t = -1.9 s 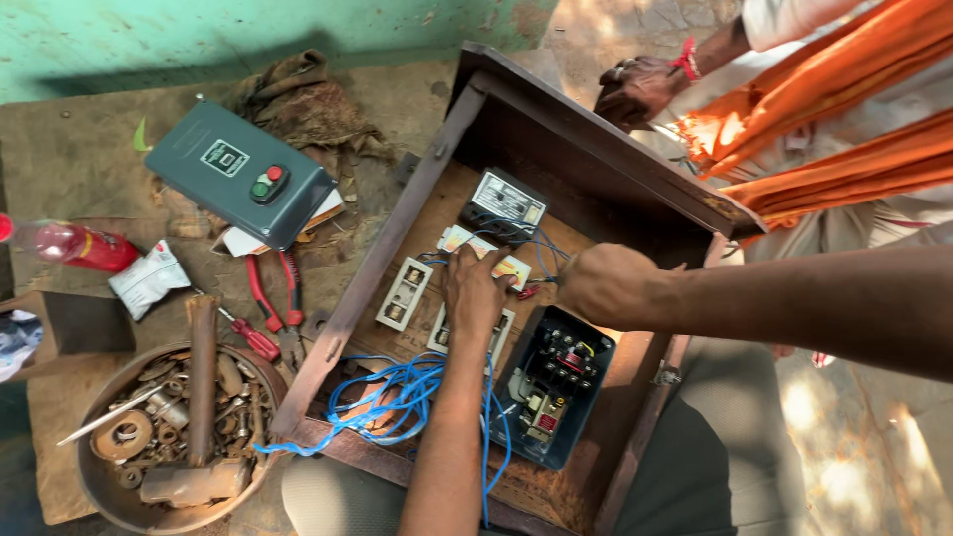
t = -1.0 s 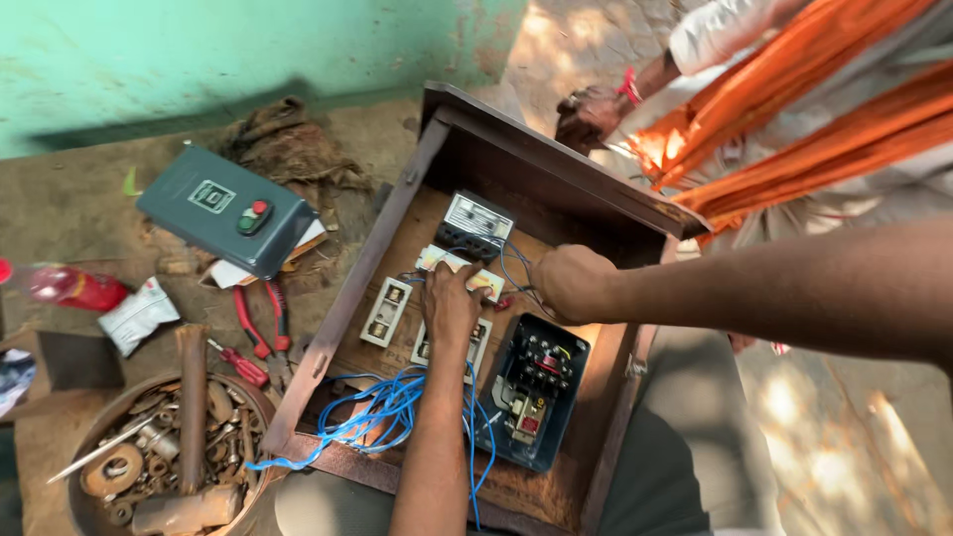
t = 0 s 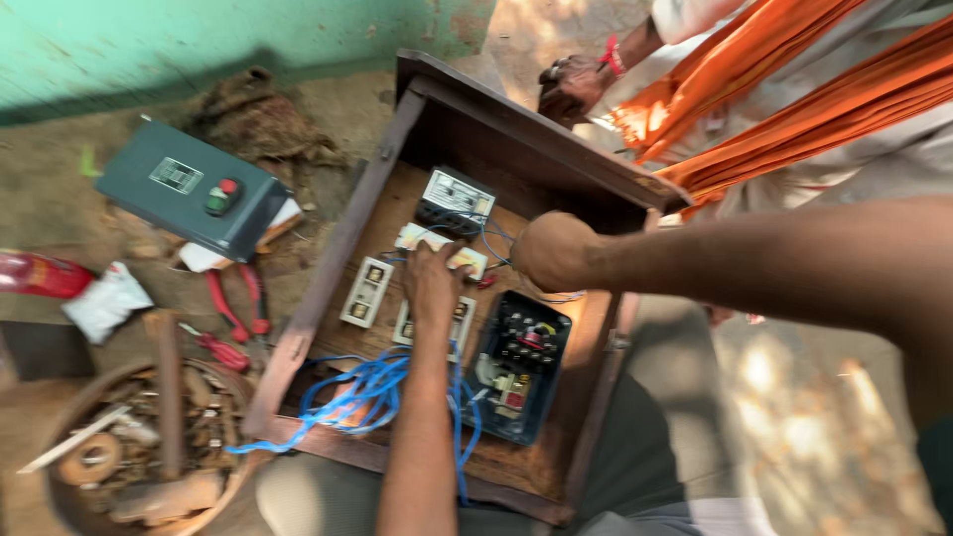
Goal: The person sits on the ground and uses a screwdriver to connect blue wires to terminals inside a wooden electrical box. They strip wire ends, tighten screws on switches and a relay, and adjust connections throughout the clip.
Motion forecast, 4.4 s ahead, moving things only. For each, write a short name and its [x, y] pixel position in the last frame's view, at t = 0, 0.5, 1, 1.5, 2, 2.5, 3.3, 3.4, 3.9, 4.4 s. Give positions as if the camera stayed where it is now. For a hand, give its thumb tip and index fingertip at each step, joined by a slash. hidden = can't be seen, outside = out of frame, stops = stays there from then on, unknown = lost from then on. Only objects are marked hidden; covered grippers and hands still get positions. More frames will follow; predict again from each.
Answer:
right hand: [536, 263]/[543, 263] [512, 256]/[541, 248] [514, 266]/[517, 261] [512, 255]/[537, 249] [523, 245]/[544, 260] [526, 274]/[546, 264] [536, 265]/[551, 267] [538, 264]/[549, 254] [541, 266]/[545, 254] [541, 256]/[549, 254]

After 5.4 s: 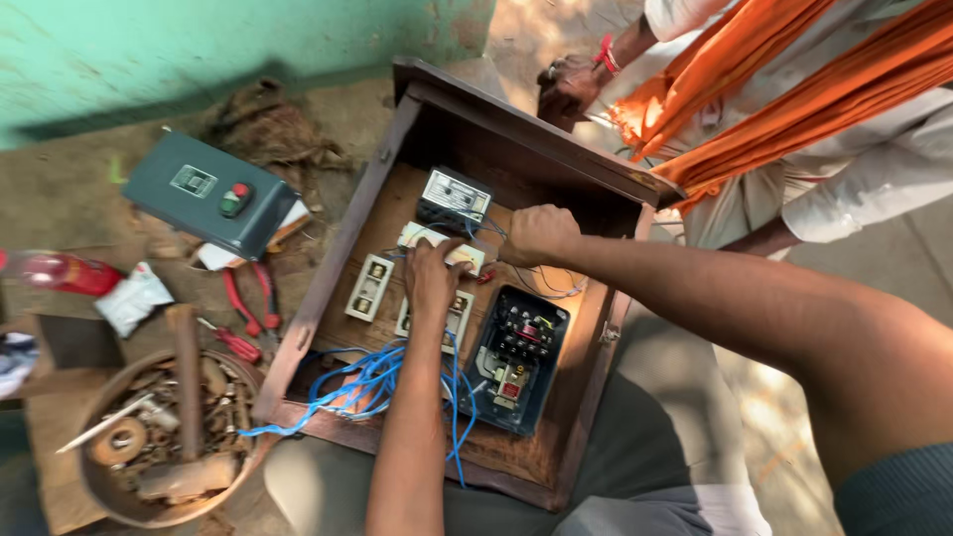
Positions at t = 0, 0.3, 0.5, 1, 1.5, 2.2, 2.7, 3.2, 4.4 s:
green-handled screwdriver: [529, 254] [536, 253] [566, 257] [511, 331] [512, 315] [436, 191] [425, 199] hidden hidden
tangled blue wire: [372, 383] [372, 383] [404, 384] [364, 385] [363, 388] [388, 375] stops
open brown electrical box: [462, 286] [462, 286] [462, 286] [462, 286] [462, 286] [475, 287] [483, 283] [494, 280] [491, 272]
left hand: [468, 264]/[459, 239] [444, 254]/[430, 236] [391, 279]/[400, 266] [416, 291]/[431, 284] [423, 289]/[435, 289] [392, 223]/[386, 227] [415, 253]/[413, 225] [433, 241]/[426, 230] [464, 288]/[417, 240]
right hand: [520, 245]/[534, 247] [548, 257]/[567, 251] [592, 274]/[600, 272] [539, 347]/[538, 333] [538, 328]/[541, 315] [447, 202]/[468, 187] [442, 196]/[456, 187] [430, 202]/[436, 189] [448, 194]/[458, 173]

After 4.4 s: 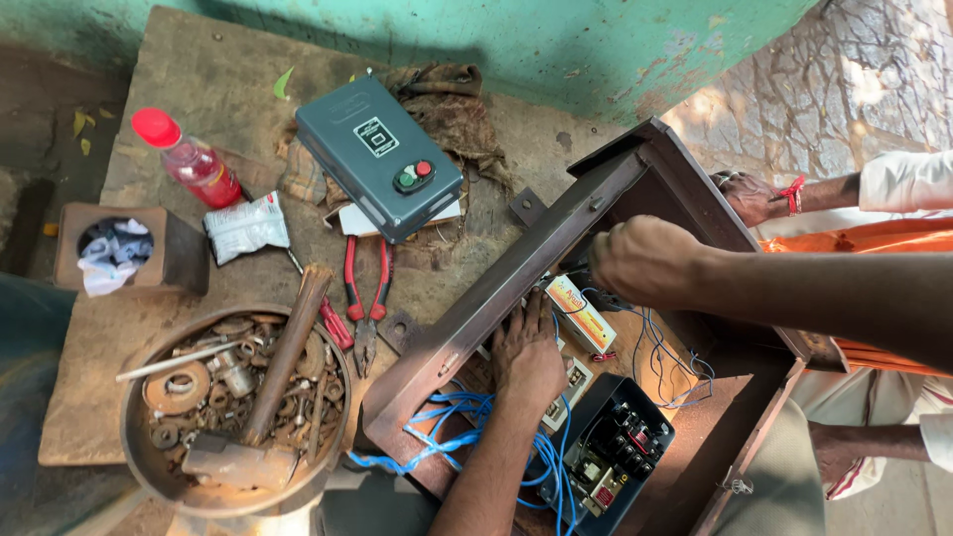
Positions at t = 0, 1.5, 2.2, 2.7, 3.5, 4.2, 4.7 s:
left hand: [569, 361]/[540, 291] [499, 317]/[480, 294] [503, 314]/[483, 284] [504, 311]/[485, 284] [506, 307]/[484, 286] stops
right hand: [609, 267]/[628, 252] [628, 277]/[628, 255] [611, 275]/[632, 257] [616, 280]/[628, 258] [605, 256]/[595, 231] [606, 265]/[626, 245] [604, 252]/[595, 233]

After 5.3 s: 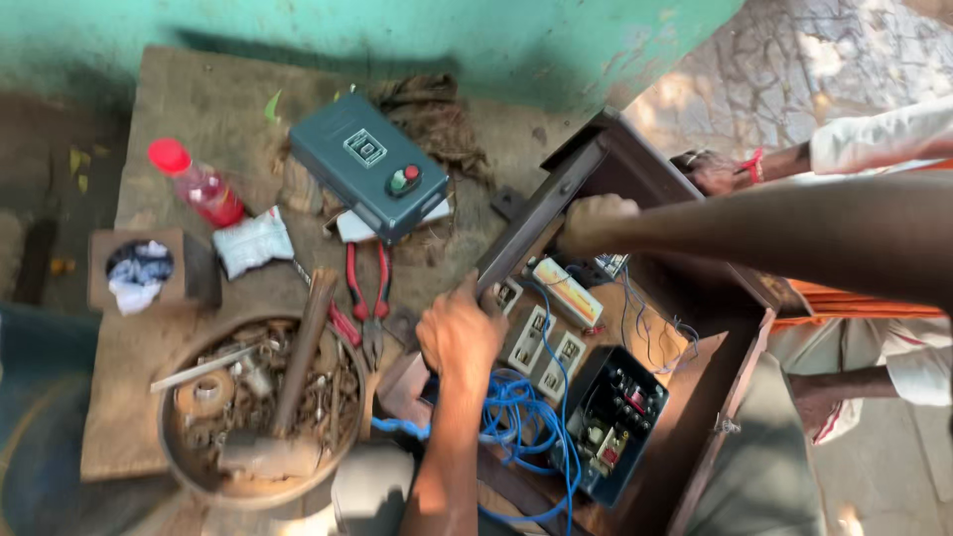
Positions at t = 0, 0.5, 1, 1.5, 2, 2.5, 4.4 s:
green-handled screwdriver: hidden hidden hidden hidden [592, 412] [239, 400] [234, 421]
tangled blue wire: [514, 421] [514, 421] [514, 421] [514, 421] [514, 421] [484, 400] [360, 363]
left hand: [488, 289]/[469, 273] [490, 294]/[473, 275] [488, 293]/[469, 274] [486, 287]/[465, 270] [551, 398]/[545, 385] [249, 415]/[214, 415] outside
right hand: [582, 239]/[594, 232] [572, 248]/[582, 226] [576, 238]/[578, 222] [584, 232]/[595, 226] [614, 413]/[596, 380] [552, 447]/[544, 428] [726, 380]/[705, 383]

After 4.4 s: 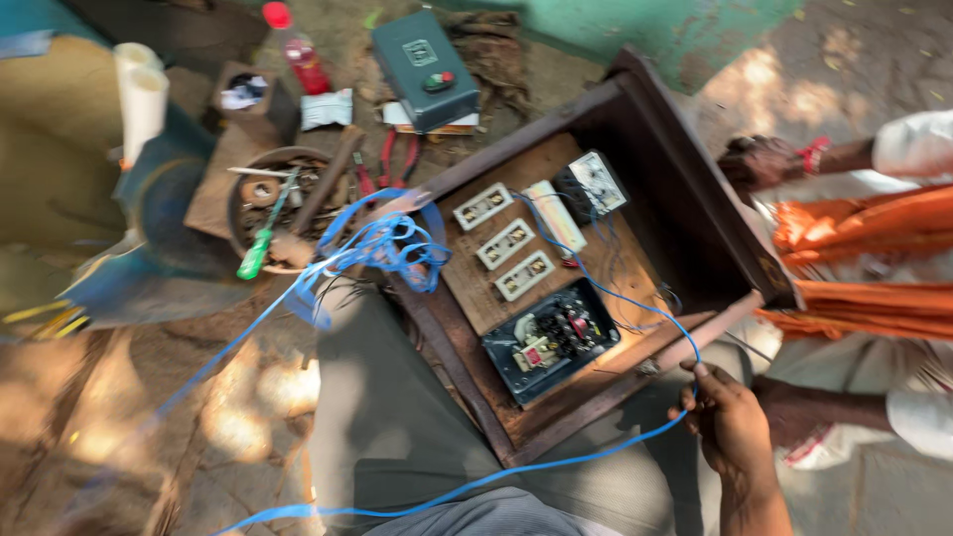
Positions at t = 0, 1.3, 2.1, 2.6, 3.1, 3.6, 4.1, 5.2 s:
green-handled screwdriver: [270, 223] [270, 223] [270, 223] [275, 214] [397, 365] [422, 408] [456, 467] [487, 389]
tangled blue wire: [384, 247] [236, 401] [223, 445] [234, 390] stops
left hand: [155, 491]/[125, 485] [158, 424]/[160, 429] [143, 431]/[144, 427] [282, 246]/[263, 234] [388, 374]/[394, 361] [485, 491]/[483, 467] [455, 491]/[443, 455] [485, 400]/[483, 373]
right hand: [702, 369]/[684, 370] [736, 353]/[717, 336] [750, 350]/[764, 341] [529, 264]/[537, 257] [517, 306]/[526, 276] [682, 404]/[650, 425] [515, 474]/[506, 448] [507, 405]/[499, 376]

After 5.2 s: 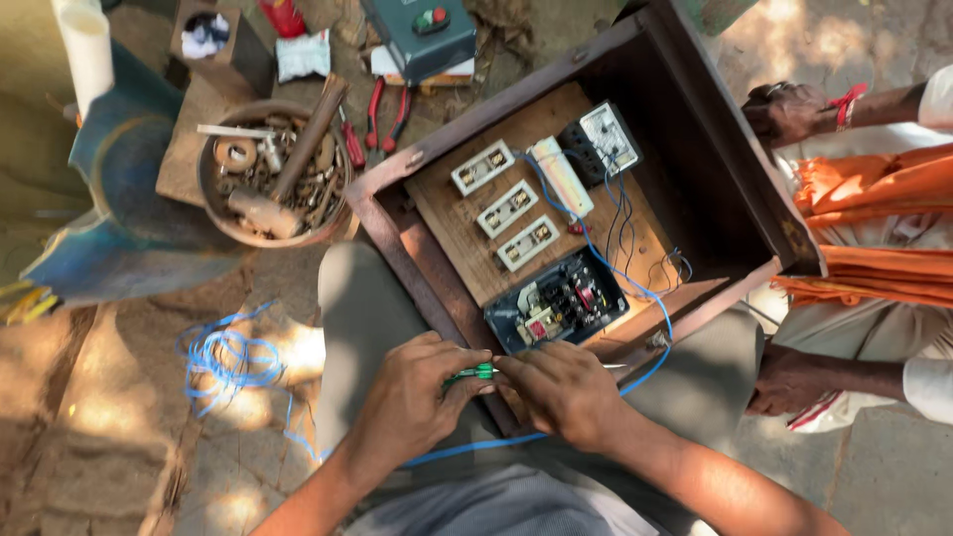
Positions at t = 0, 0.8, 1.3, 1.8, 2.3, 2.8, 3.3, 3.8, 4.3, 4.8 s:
green-handled screwdriver: [491, 371] [485, 152] [497, 101] [499, 138] [499, 142] [497, 144] [520, 136] [496, 144] [505, 146] [514, 143]
left hand: [490, 383]/[487, 354] [495, 154]/[500, 146] [495, 152]/[501, 137] [488, 163]/[492, 157] [488, 165]/[493, 157] [489, 166]/[496, 153] [495, 162]/[502, 148] [495, 160]/[498, 149] [489, 166]/[497, 150] [498, 161]/[496, 148]
right hand: [511, 385]/[503, 356] [473, 121]/[474, 101] [488, 111]/[500, 67] [498, 139]/[498, 102] [500, 144]/[500, 110] [491, 148]/[492, 133] [496, 135]/[519, 107] [494, 149]/[486, 121] [490, 150]/[493, 114] [497, 143]/[496, 116]

